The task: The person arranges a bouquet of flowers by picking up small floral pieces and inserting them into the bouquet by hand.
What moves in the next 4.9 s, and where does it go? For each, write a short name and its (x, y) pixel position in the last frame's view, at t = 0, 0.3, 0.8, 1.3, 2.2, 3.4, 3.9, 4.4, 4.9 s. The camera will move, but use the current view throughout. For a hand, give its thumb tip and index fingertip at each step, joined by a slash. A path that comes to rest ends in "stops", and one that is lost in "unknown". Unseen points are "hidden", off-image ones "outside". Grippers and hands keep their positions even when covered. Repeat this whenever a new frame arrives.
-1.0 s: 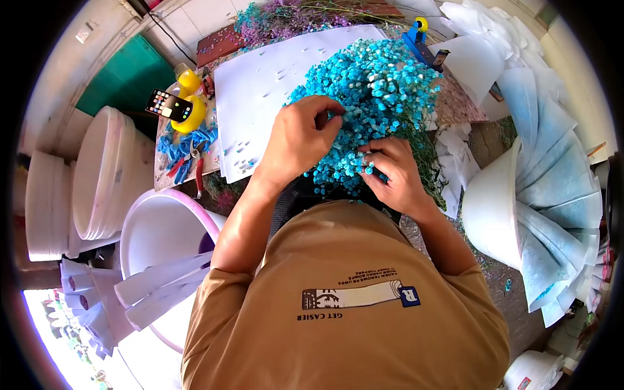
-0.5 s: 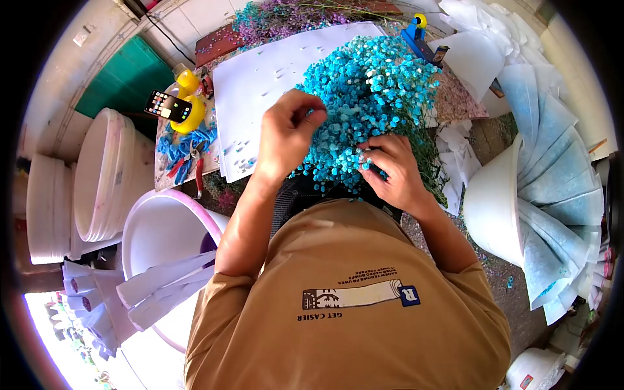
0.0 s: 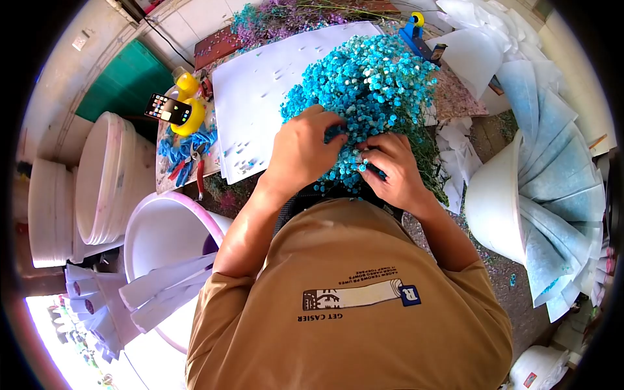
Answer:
left hand: (344, 133)/(342, 121) (326, 117)/(324, 116) (336, 124)/(330, 116) (340, 102)/(345, 101) (314, 77)/(327, 91) (295, 86)/(295, 98) (344, 127)/(342, 119) (342, 121)/(341, 110) (346, 120)/(347, 112)

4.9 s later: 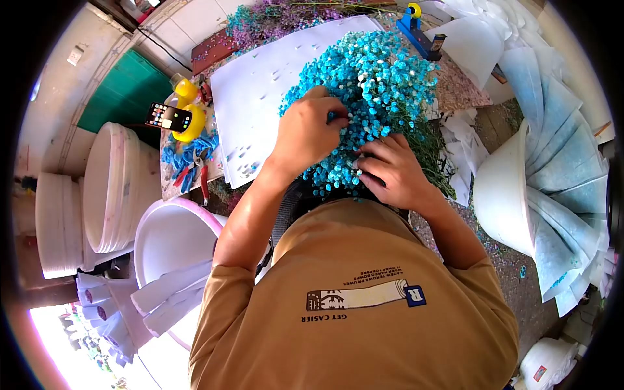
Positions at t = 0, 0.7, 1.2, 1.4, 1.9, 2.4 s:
bouquet of blue baby's breath: (360, 104) (357, 108) (368, 116) (371, 120) (344, 99) (315, 110)
left hand: (343, 121)/(344, 113) (227, 156)/(227, 151) (322, 194)/(316, 165) (344, 186)/(334, 139) (255, 122)/(247, 93) (304, 163)/(303, 150)
right hand: (364, 175)/(363, 168) (377, 175)/(374, 162) (467, 116)/(471, 91) (421, 129)/(425, 99) (391, 116)/(399, 77) (373, 109)/(387, 74)

